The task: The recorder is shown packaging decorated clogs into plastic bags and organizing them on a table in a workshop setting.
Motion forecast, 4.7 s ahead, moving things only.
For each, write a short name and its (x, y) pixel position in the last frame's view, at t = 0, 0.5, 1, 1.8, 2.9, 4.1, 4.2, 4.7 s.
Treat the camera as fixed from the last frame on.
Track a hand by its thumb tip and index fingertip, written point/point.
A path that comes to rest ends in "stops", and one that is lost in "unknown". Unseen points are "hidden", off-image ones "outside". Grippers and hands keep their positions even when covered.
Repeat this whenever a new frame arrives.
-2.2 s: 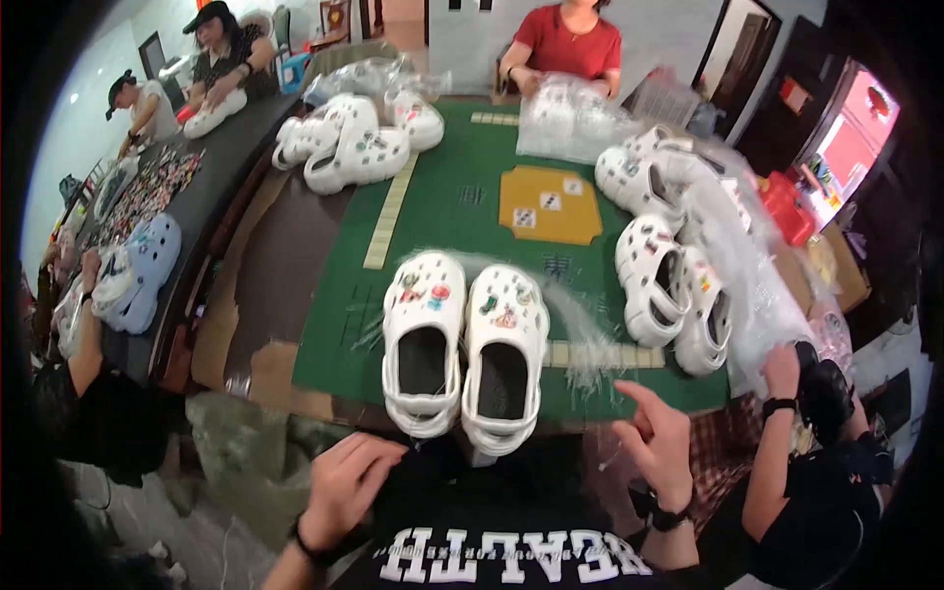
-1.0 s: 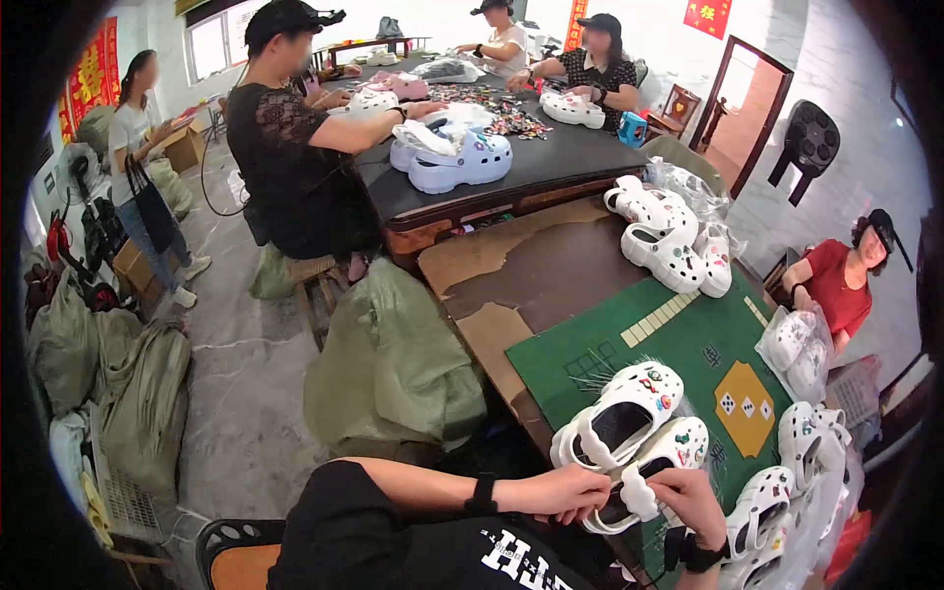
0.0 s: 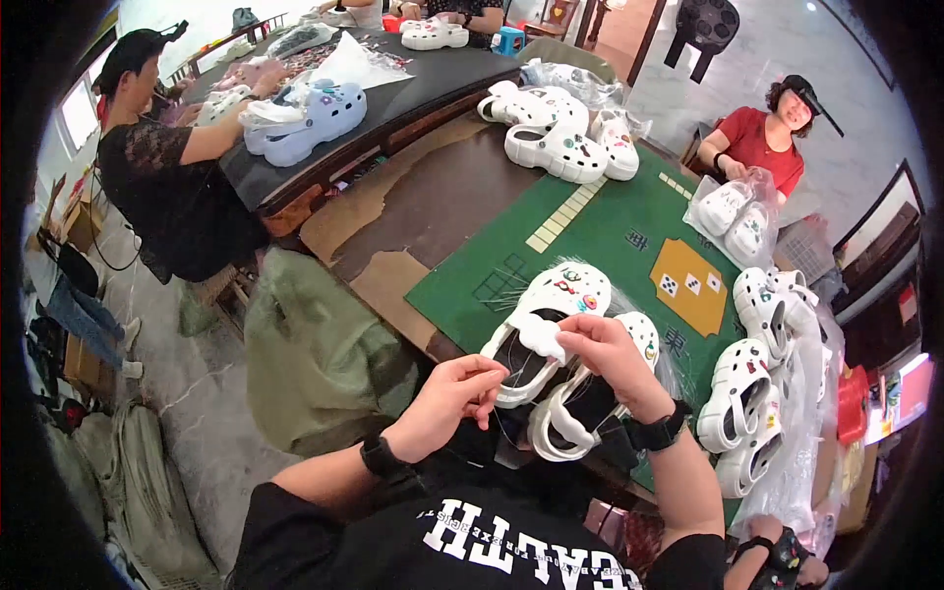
thin clear plastic tie: (501, 395) (508, 367) (539, 371) (599, 377) hidden (579, 385) (578, 388) (578, 418)
left hand: (499, 372)/(505, 376) (522, 348)/(530, 353) (531, 358)/(536, 342) (586, 387)/(587, 371) (535, 315)/(537, 319) (568, 390)/(570, 378) (567, 392)/(569, 380) (516, 335)/(522, 331)
right hand: (561, 336)/(554, 340) (556, 337)/(542, 333) (555, 346)/(550, 343) (612, 384)/(617, 378) (715, 469)/(709, 449) (582, 397)/(587, 387) (581, 398)/(586, 389) (650, 400)/(650, 394)

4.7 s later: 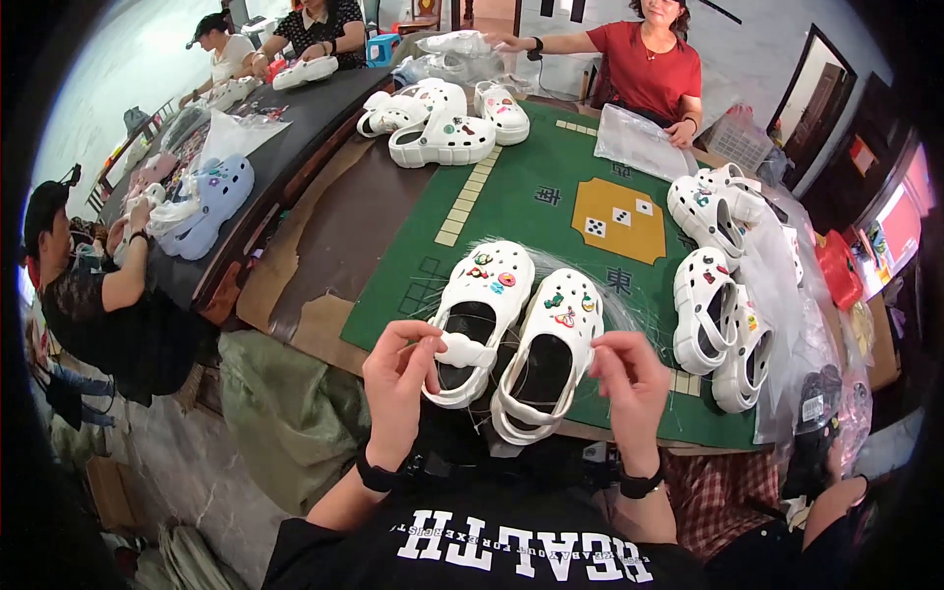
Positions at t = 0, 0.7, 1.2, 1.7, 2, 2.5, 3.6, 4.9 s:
white clog with charms: (479, 320) (478, 310) (479, 315) (661, 170) (693, 159) (615, 202) (622, 214) (622, 214)
white clog with charms: (549, 351) (549, 348) (553, 351) (677, 244) (675, 229) (666, 235) (674, 243) (674, 243)
left hand: (431, 339)/(436, 332) (448, 359)/(455, 353) (365, 351)/(370, 343) (402, 334)/(415, 328) (433, 330)/(446, 326) (436, 346)/(442, 338) (200, 258)/(181, 223) (180, 223)/(176, 214)
right hand: (595, 354)/(592, 348) (499, 391)/(508, 360) (504, 347)/(520, 336) (691, 194)/(699, 192) (666, 184)/(671, 183) (633, 233)/(639, 236) (665, 357)/(663, 349) (569, 394)/(576, 397)

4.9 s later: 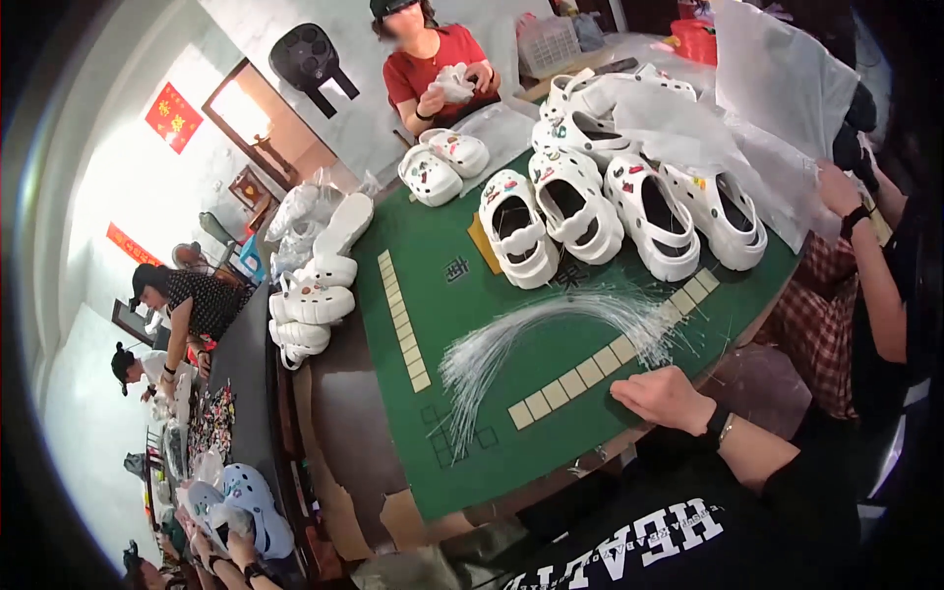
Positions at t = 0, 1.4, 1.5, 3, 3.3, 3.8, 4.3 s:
light blue clog with charms: (236, 513) (467, 366) stops
light blue clog with charms: (258, 509) (548, 354) (548, 357) (557, 372) stops
crumpled clear plastic bag: (229, 521) (544, 412) (544, 415) hidden hidden hidden hidden
left hand: (244, 526)/(235, 522) (560, 452)/(535, 415) (560, 455)/(534, 420) (563, 295)/(563, 299) (562, 293)/(562, 296) (603, 273)/(602, 271) (570, 299)/(568, 288)
right hand: (621, 397)/(628, 394) (602, 410)/(598, 384) (598, 416)/(597, 391) (630, 319)/(629, 312) (616, 346)/(620, 336) (645, 321)/(639, 307) (626, 316)/(625, 303)

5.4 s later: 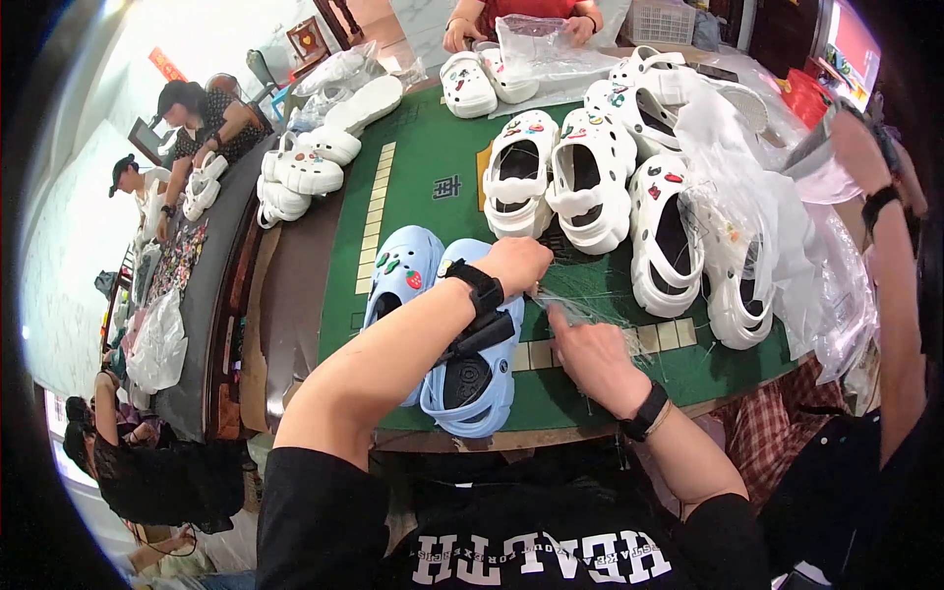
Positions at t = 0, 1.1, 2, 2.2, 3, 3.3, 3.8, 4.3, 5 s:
light blue clog with charms: (400, 295) (400, 295) (400, 295) (400, 295) (400, 295) (400, 295) (397, 312) (425, 345) (415, 347)
light blue clog with charms: (472, 347) (472, 347) (472, 347) (472, 347) (472, 347) (472, 347) (472, 347) (497, 325) (491, 347)
left hand: (525, 293)/(531, 274) (535, 254)/(533, 251) (545, 249)/(544, 250) (535, 242)/(543, 237) (289, 293)/(298, 282) (166, 275)/(186, 278) (404, 349)/(396, 325) (461, 376)/(439, 334) (449, 420)/(427, 378)
right hand: (567, 342)/(559, 307) (571, 314)/(574, 299) (563, 276)/(571, 272) (553, 275)/(567, 279) (598, 339)/(607, 343) (594, 341)/(601, 344) (537, 340)/(541, 335) (511, 312)/(500, 278) (477, 420)/(478, 398)

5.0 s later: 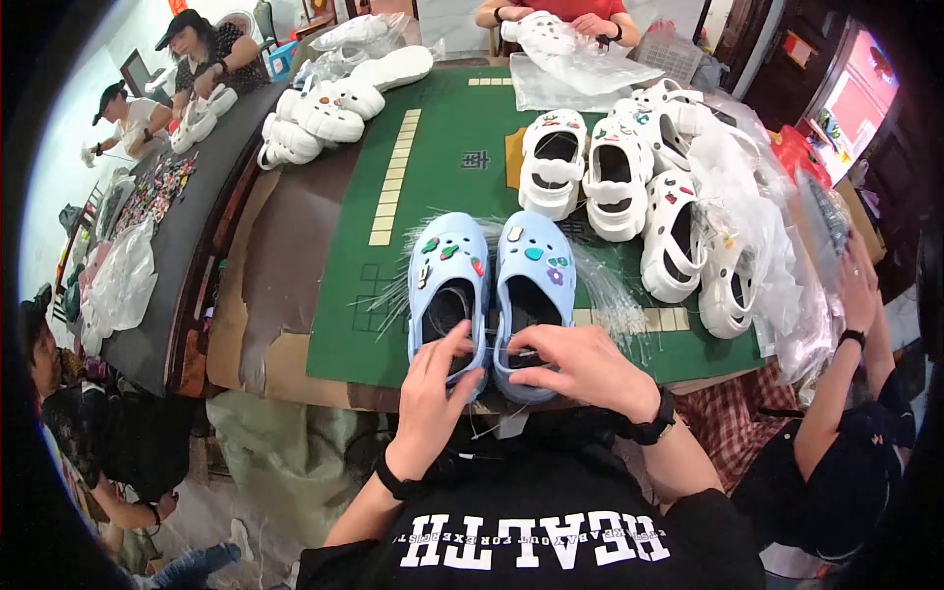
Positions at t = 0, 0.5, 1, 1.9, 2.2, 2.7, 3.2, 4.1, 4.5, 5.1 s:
thin clear plastic tie: (484, 420) (483, 392) (466, 325) (496, 349) (506, 357) (450, 436) (477, 405) (457, 317) (506, 337) (531, 346)
left hand: (478, 375)/(467, 327) (466, 369)/(466, 363) (476, 398)/(487, 380) (511, 381)/(510, 354) (505, 374)/(503, 369) (423, 439)/(423, 430) (460, 403)/(461, 402) (454, 340)/(455, 328) (419, 320)/(423, 315) (523, 366)/(518, 355)
right hand: (521, 370)/(520, 350) (496, 368)/(505, 352) (498, 322)/(501, 318) (539, 328)/(535, 324) (548, 321)/(534, 313) (472, 357)/(469, 346) (457, 331)/(454, 333) (470, 316)/(468, 316) (589, 312)/(573, 299) (550, 341)/(541, 333)

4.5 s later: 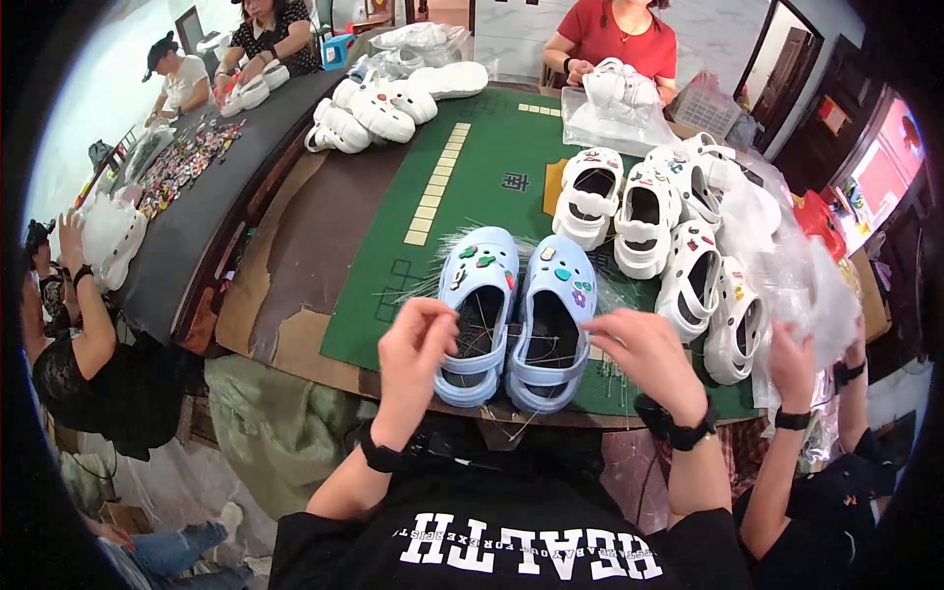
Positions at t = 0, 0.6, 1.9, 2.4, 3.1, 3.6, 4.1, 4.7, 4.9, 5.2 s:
light blue clog with charms: (475, 314) (475, 314) (504, 315) (676, 183) (721, 181) (694, 198) stops
light blue clog with charms: (552, 323) (552, 323) (594, 324) (717, 242) (753, 235) (756, 258) stops
white clog with colorful charms: (375, 112) (375, 112) (375, 112) (375, 112) (375, 112) (370, 113) (335, 158) (239, 320) (250, 321) (314, 318)
white clog with colorful charms: (407, 100) (407, 100) (407, 100) (407, 100) (407, 100) (407, 100) (323, 112) (326, 208) stops
thin clear plastic tie: (524, 347) (546, 357) hidden hidden hidden hidden hidden hidden hidden hidden
left hand: (446, 318)/(450, 315) (535, 376)/(532, 365) (408, 393)/(417, 385) (424, 389)/(431, 377) (346, 175)/(343, 172) (406, 121)/(401, 133) (334, 207)/(342, 206) (235, 366)/(260, 367) (255, 366)/(279, 355) (339, 334)/(375, 340)
right hand: (601, 335)/(589, 322) (565, 355)/(558, 346) (587, 326)/(580, 294) (727, 201)/(728, 179) (762, 214)/(764, 197) (778, 259)/(779, 249) (751, 250)/(747, 243) (732, 282)/(727, 275) (716, 285)/(712, 277) (690, 302)/(684, 295)

